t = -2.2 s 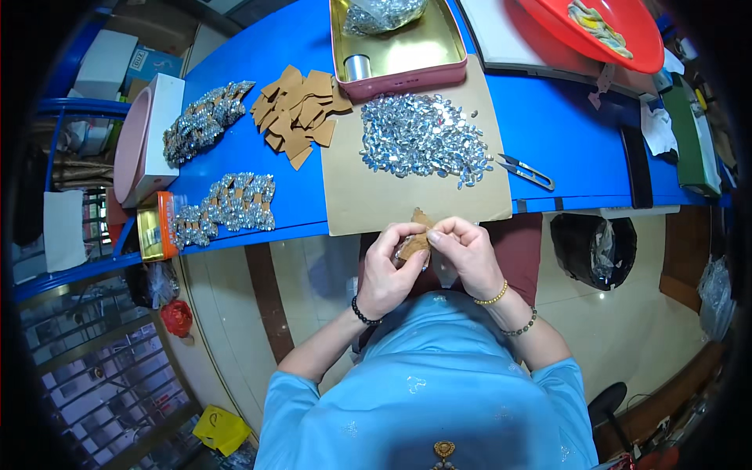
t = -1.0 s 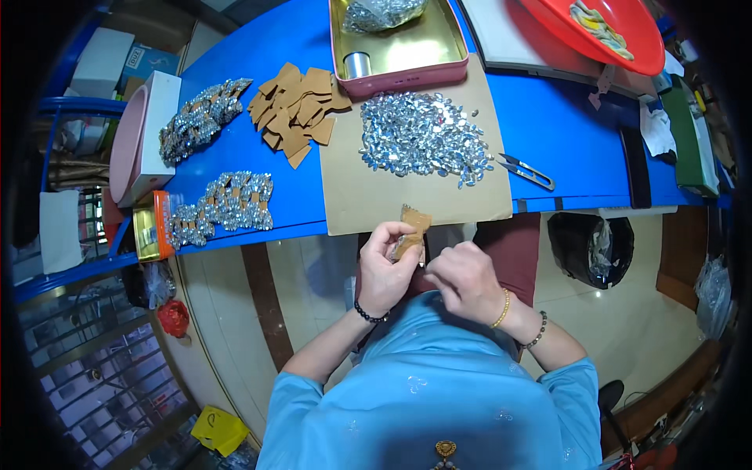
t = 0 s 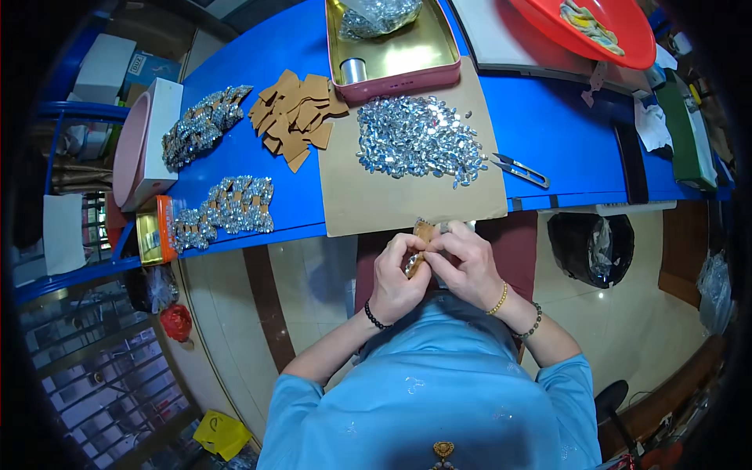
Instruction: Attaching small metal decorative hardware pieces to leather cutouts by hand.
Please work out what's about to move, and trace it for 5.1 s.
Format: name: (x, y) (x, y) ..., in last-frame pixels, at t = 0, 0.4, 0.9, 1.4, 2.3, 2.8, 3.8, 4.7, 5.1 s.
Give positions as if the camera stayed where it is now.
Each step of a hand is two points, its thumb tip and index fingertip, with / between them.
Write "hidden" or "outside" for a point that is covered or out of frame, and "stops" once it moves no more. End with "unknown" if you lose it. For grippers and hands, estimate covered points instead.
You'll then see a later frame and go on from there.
bow-shaped leather piece with silver studs: (419, 244) (392, 222) (400, 235) (404, 241) (419, 254) (414, 275) (279, 195) stops
black thread snips: (518, 169) (518, 169) (517, 166) (498, 193) (443, 261) (449, 235) (462, 210) (485, 222) (472, 243)
sewing needle with thin thread: (424, 253) (484, 256) hidden hidden hidden hidden (392, 230) (443, 263) (436, 259)
left hand: (426, 257)/(421, 245) (400, 252)/(405, 244) (393, 236)/(394, 240) (397, 237)/(400, 240) (418, 250)/(421, 254) (413, 268)/(420, 266) (359, 234)/(362, 229) (432, 282)/(435, 283) (432, 273)/(432, 274)
right hand: (434, 252)/(435, 242) (536, 248)/(539, 249) (520, 167)/(533, 161) (499, 204)/(504, 195) (434, 270)/(448, 257) (442, 234)/(434, 223) (442, 215)/(435, 229) (467, 214)/(454, 225) (457, 246)/(446, 251)

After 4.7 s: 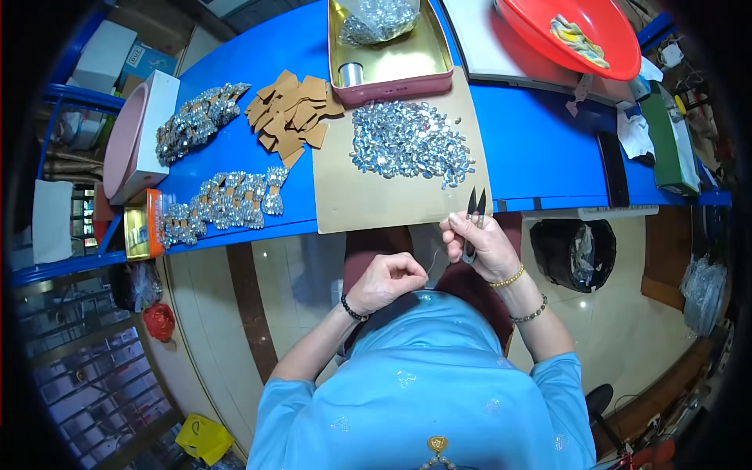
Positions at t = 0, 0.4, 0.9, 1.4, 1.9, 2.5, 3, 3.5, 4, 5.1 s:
black thread snips: (474, 221) (460, 243) (453, 237) (467, 257) (500, 233) (539, 204) (404, 82) (360, 97) (383, 102) (441, 189)
sewing needle with thin thread: (432, 261) (425, 257) (426, 261) (438, 281) hidden hidden hidden hidden hidden (405, 214)
left hand: (421, 279)/(424, 281) (421, 271)/(421, 272) (421, 278)/(422, 279) (430, 285)/(427, 289) (458, 282)/(454, 286) (446, 273)/(447, 274) (410, 261)/(413, 261) (400, 245)/(401, 246) (364, 203)/(366, 201) (396, 216)/(401, 217)
right hand: (456, 214)/(444, 224) (446, 245)/(435, 250) (436, 239)/(429, 250) (454, 254)/(463, 260) (589, 263)/(585, 274) (524, 195)/(522, 194) (399, 91)/(399, 84) (367, 98)/(364, 87) (378, 103)/(376, 96) (412, 196)/(414, 200)

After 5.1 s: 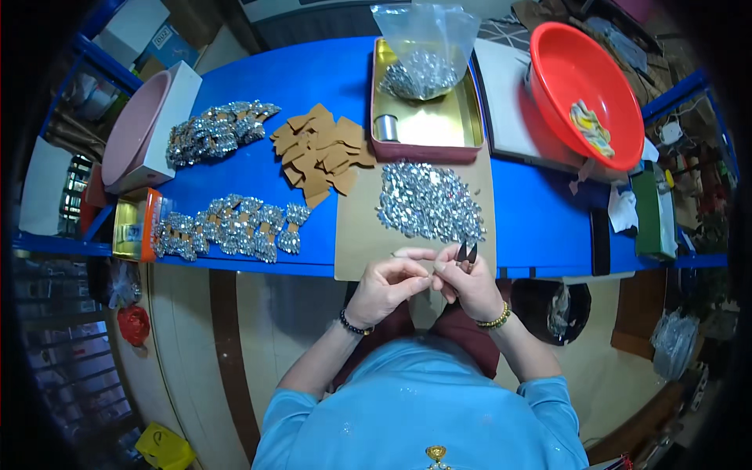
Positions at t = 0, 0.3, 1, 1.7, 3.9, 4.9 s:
black thread snips: (465, 258) (487, 288) (474, 300) (475, 302) (468, 303) (465, 306)
sewing needle with thin thread: (431, 277) (450, 304) (443, 306) (444, 308) (439, 311) (438, 312)
left hand: (423, 278)/(427, 279) (443, 305)/(445, 306) (439, 307)/(439, 308) (440, 309)/(439, 310) (431, 314)/(429, 316) (433, 315)/(430, 317)
right hand: (439, 261)/(439, 265) (459, 292)/(459, 296) (449, 309)/(452, 315) (452, 310)/(451, 319) (446, 313)/(445, 318) (442, 314)/(443, 319)

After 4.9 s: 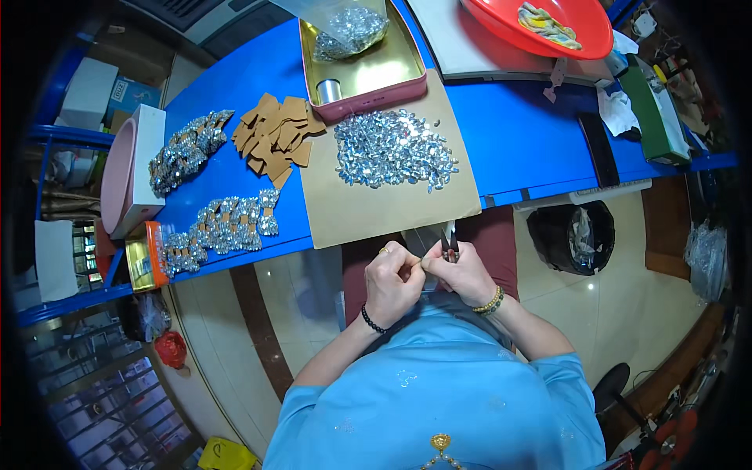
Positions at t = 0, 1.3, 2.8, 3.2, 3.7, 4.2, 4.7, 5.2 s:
black thread snips: (449, 248) (453, 239) (447, 235) (441, 244) (430, 233) (416, 185) (425, 193) (466, 168)
sewing needle with thin thread: (421, 260) (422, 251) (415, 241) (418, 228) (406, 229) (382, 206) (398, 211) (439, 190)
left hand: (416, 264)/(413, 267) (412, 255)/(412, 254) (411, 246)/(410, 247) (407, 231)/(406, 224) (399, 225)/(395, 224) (371, 197)/(374, 206) (390, 207)/(391, 215) (423, 194)/(424, 199)
right hand: (426, 261)/(428, 266) (434, 250)/(428, 248) (421, 241)/(423, 238) (427, 238)/(430, 239) (421, 237)/(422, 232) (395, 211)/(403, 213) (410, 208)/(415, 204) (450, 180)/(457, 181)

